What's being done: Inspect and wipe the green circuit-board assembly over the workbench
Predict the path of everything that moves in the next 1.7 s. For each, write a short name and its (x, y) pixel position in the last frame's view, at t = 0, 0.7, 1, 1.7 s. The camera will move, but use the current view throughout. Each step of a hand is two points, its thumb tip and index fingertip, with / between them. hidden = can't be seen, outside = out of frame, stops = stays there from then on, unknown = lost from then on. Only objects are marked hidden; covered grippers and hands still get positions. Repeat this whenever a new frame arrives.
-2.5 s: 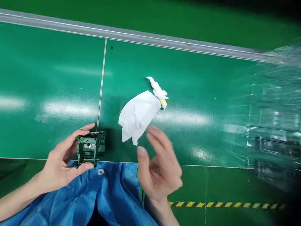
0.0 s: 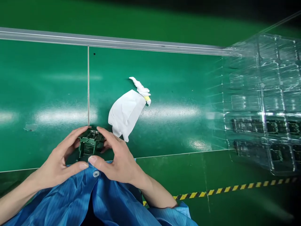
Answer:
green circuit-board assembly: (90, 144) (90, 146) (85, 149) (87, 148)
left hand: (87, 160)/(87, 127) (88, 161)/(86, 131) (86, 157)/(82, 132) (87, 157)/(83, 132)
right hand: (90, 159)/(96, 125) (84, 166)/(97, 127) (98, 160)/(90, 131) (91, 165)/(98, 130)

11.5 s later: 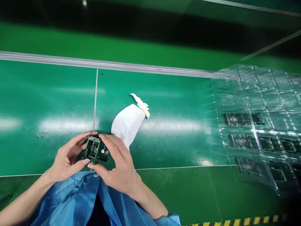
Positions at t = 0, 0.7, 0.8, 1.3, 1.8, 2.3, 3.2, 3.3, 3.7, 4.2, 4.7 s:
green circuit-board assembly: (96, 149) (99, 151) (99, 151) (91, 145) (91, 144) (92, 144) (92, 147) (92, 147) (88, 147) (89, 146) (81, 132)
white wiping cloth: (127, 124) (127, 124) (127, 124) (127, 124) (127, 124) (127, 124) (127, 124) (127, 124) (127, 124) (127, 124) (114, 145)
left hand: (89, 155)/(91, 133) (91, 155)/(92, 132) (90, 155)/(91, 132) (88, 154)/(85, 132) (86, 155)/(83, 132) (87, 155)/(85, 131) (87, 156)/(84, 132) (86, 157)/(84, 132) (84, 157)/(82, 133) (85, 157)/(85, 134) (85, 144)/(73, 125)
right hand: (91, 159)/(100, 136) (91, 158)/(99, 135) (89, 159)/(97, 135) (94, 158)/(100, 129) (92, 157)/(98, 130) (95, 156)/(99, 131) (89, 160)/(100, 133) (88, 160)/(99, 133) (87, 159)/(96, 132) (91, 160)/(98, 131) (114, 150)/(107, 141)

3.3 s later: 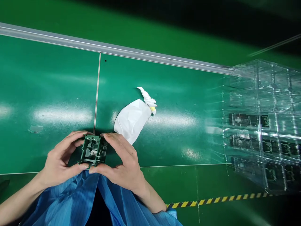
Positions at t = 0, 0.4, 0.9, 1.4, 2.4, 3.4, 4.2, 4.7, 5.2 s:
green circuit-board assembly: (94, 150) (89, 150) (90, 149) (81, 131) (83, 137) (92, 149) (93, 150) (94, 147) (95, 155)
white wiping cloth: (131, 121) (131, 121) (131, 121) (121, 150) hidden (143, 128) stops
left hand: (87, 160)/(85, 132) (84, 160)/(82, 133) (85, 158)/(86, 133) (85, 144)/(71, 125) (85, 149)/(73, 129) (88, 158)/(84, 135) (83, 151)/(88, 137) (87, 154)/(91, 140) (88, 165)/(84, 134)
right hand: (89, 165)/(102, 135) (88, 164)/(99, 133) (93, 165)/(101, 132) (120, 154)/(112, 145) unknown

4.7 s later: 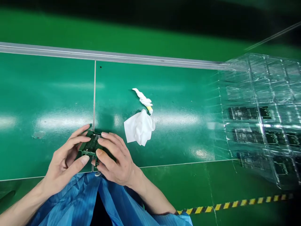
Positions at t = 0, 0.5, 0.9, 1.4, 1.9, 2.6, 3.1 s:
green circuit-board assembly: (93, 147) (93, 155) (90, 157) (91, 159) (95, 145) (92, 146) (96, 145)
left hand: (87, 154)/(90, 141) (88, 165)/(82, 134) (87, 160)/(94, 136) (88, 163)/(91, 147) (76, 139)/(90, 128) (83, 135)/(90, 128) (86, 140)/(91, 130)
right hand: (97, 160)/(95, 151) (101, 156)/(109, 132) (101, 155)/(106, 142) (100, 155)/(97, 157) (97, 158)/(106, 122) (98, 154)/(98, 128) (93, 160)/(102, 128)

